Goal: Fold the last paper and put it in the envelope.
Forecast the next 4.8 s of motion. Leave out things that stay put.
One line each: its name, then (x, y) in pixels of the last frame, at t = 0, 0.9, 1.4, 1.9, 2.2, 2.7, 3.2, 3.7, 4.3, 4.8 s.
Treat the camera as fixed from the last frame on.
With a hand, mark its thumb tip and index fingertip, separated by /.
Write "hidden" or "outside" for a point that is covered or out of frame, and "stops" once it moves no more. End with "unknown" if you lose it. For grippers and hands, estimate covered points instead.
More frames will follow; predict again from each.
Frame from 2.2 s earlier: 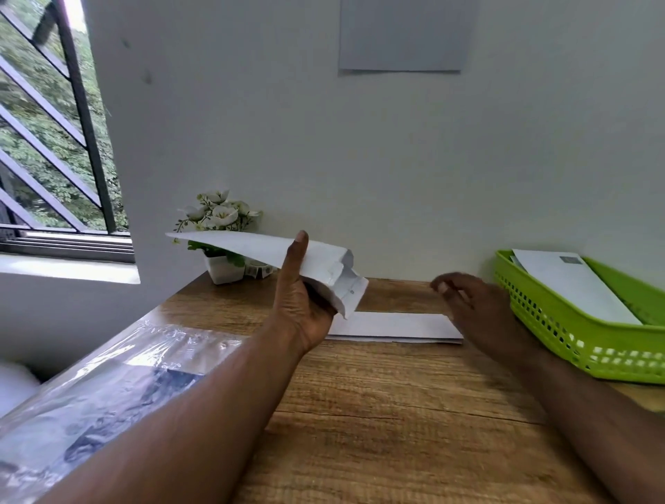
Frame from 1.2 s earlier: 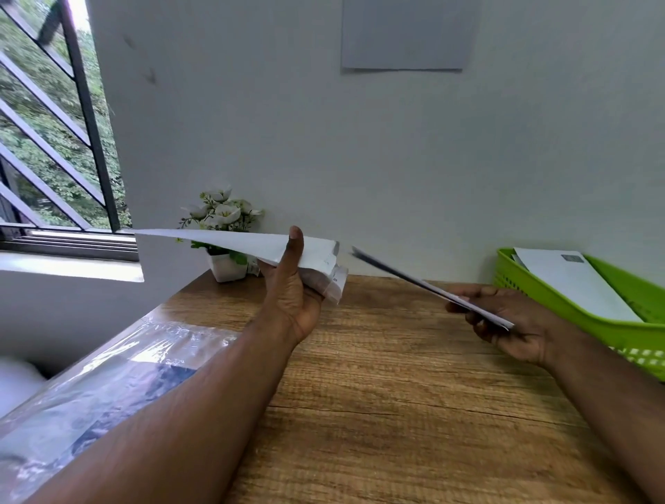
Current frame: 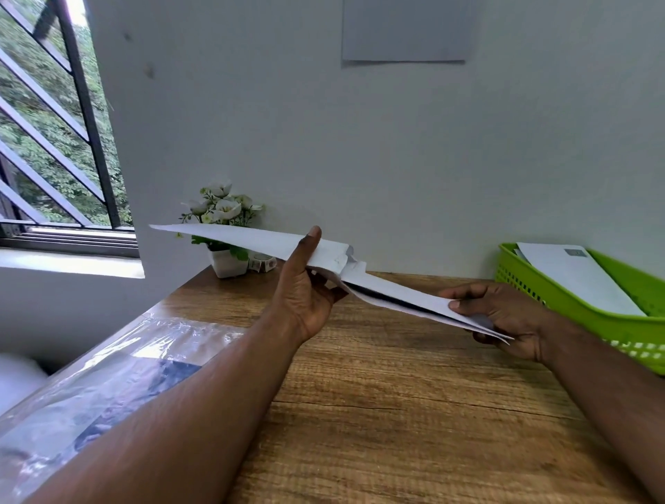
white envelope: (265, 242) (294, 252) (336, 254) (374, 270) (403, 310) (403, 317) (397, 312) (403, 313) (393, 299) (404, 292)
folded white paper: (421, 303) (398, 295) (400, 305) hidden hidden hidden hidden hidden hidden hidden
left hand: (321, 235)/(327, 239) (352, 249)/(354, 250) (379, 267)/(390, 266) (393, 272)/(387, 273) (415, 324)/(414, 306) (398, 347)/(405, 339) (388, 345)/(398, 344) (400, 356)/(410, 350) (396, 342)/(407, 337) (398, 273)/(391, 262)
right hand: (447, 309)/(438, 300) (433, 301)/(426, 256) (409, 296)/(419, 252) (419, 302)/(410, 279) (417, 358)/(413, 335) (436, 354)/(440, 353) (423, 350)/(423, 353) (446, 354)/(446, 354) (437, 338)/(424, 338) (419, 296)/(417, 295)

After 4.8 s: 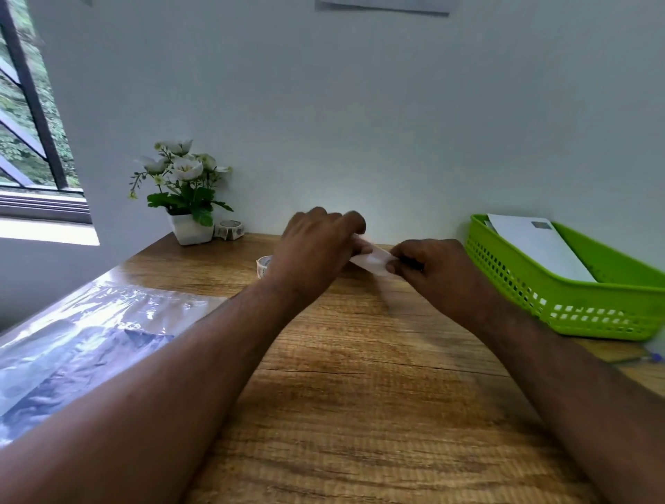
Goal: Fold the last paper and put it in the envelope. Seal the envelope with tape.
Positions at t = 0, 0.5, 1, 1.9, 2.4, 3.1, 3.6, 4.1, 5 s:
white envelope: (372, 258) (391, 259) (375, 296) (374, 316) (383, 317) stops
patterned tape roll: (264, 266) (264, 266) (264, 266) (263, 267) (368, 261) (368, 265) (359, 271) (359, 273) (355, 266)
left hand: (367, 238)/(361, 227) (373, 255)/(373, 216) (369, 307)/(372, 284) (274, 285)/(255, 247) (368, 278)/(365, 271) (349, 276)/(363, 268) (357, 272)/(362, 263) (358, 267)/(365, 265) (356, 256)/(355, 255)
right hand: (388, 263)/(387, 262) (443, 256)/(462, 251) (426, 285)/(419, 266) (388, 299)/(400, 277) (372, 266)/(369, 241) (365, 288)/(366, 248) (355, 291)/(362, 251) (365, 272)/(367, 257) (370, 263)/(365, 255)

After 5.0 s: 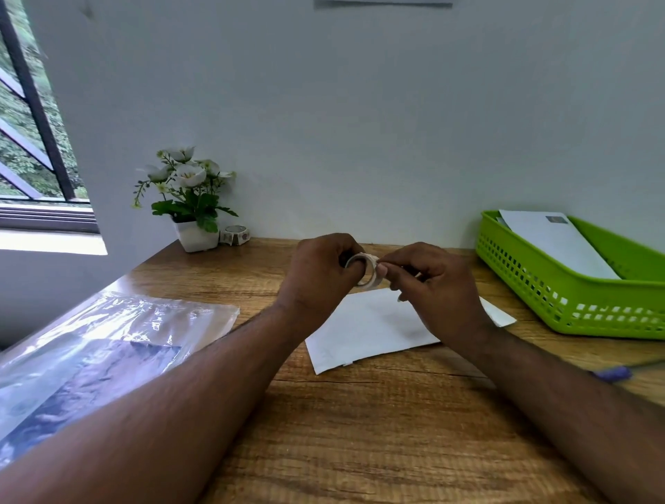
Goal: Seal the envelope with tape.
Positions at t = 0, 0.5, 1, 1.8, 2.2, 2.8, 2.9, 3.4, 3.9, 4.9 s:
white envelope: (395, 322) (395, 322) (395, 322) (395, 322) (395, 322) (395, 322) (395, 322) (395, 322) (406, 309) (406, 301)
patterned tape roll: (364, 270) (370, 275) (306, 263) (286, 271) (274, 276) stops
small stamp-like piece of tape: hidden (386, 261) (404, 248) (371, 269) (382, 262) (378, 264) (372, 264) (370, 290) (384, 275) (331, 301)
left hand: (364, 259)/(363, 258) (361, 260)/(369, 251) (296, 251)/(303, 244) (367, 275)/(363, 276) (377, 271)/(375, 270) (367, 263)/(370, 264) (361, 264)/(366, 261) (367, 277)/(367, 250) (375, 331)/(368, 296) (336, 320)/(321, 302)
right hand: (379, 266)/(374, 258) (396, 252)/(391, 252) (412, 240)/(410, 244) (385, 276)/(379, 257) (385, 265)/(391, 239) (387, 267)/(389, 245) (389, 263)/(389, 247) (379, 291)/(396, 277) (391, 277)/(416, 260) (341, 299)/(361, 279)

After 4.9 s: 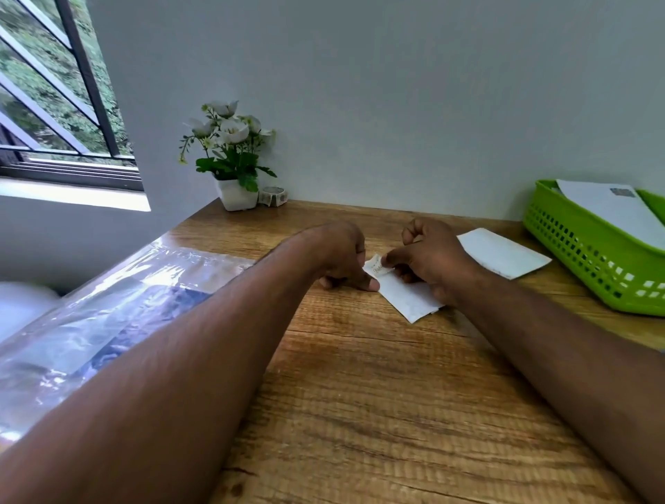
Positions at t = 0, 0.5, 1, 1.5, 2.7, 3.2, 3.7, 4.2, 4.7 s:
white envelope: (457, 266) (467, 264) (469, 265) (463, 263) (445, 290) (445, 291) (448, 294) (458, 280) (445, 269)
small stamp-like piece of tape: (374, 264) (378, 265) (379, 265) (375, 267) (383, 271) (381, 271) (380, 268) (380, 268) (430, 213)
left hand: (379, 283)/(364, 264) (373, 262)/(359, 265) (374, 263)/(363, 261) (373, 263)/(363, 259) (378, 268)/(360, 262) (378, 260)/(360, 256) (373, 255)/(358, 253) (367, 245)/(356, 245) (373, 253)/(356, 249)
right hand: (384, 262)/(407, 243) (383, 266)/(409, 251) (382, 265)/(406, 261) (382, 257)/(370, 264) (386, 278)/(395, 272) (382, 280)/(395, 277) (383, 276)/(397, 276) (384, 264)/(393, 268) (501, 258)/(517, 240)

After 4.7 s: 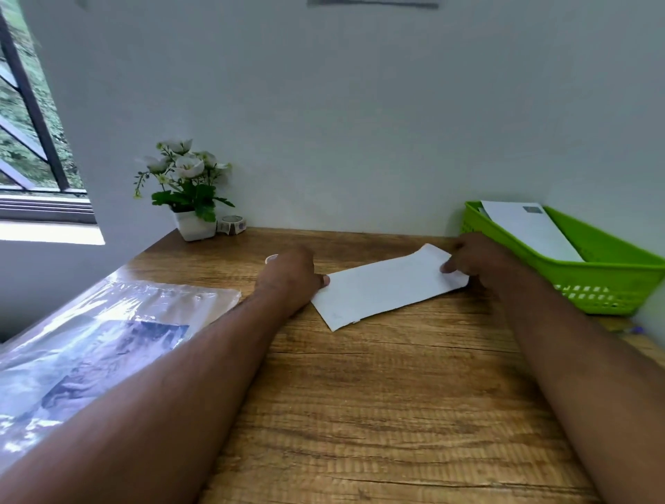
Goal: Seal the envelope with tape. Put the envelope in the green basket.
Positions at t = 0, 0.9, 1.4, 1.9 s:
white envelope: (390, 285) (468, 188) (538, 177) (552, 231)
small stamp-like piece of tape: (367, 238) (446, 135) (567, 98) (582, 190)
left hand: (326, 275)/(311, 271) (428, 182)/(437, 191) (504, 172)/(516, 167) (532, 207)/(540, 204)
right hand: (439, 272)/(452, 254) (498, 230)/(504, 214) (586, 244)/(594, 212) (585, 244)/(568, 236)

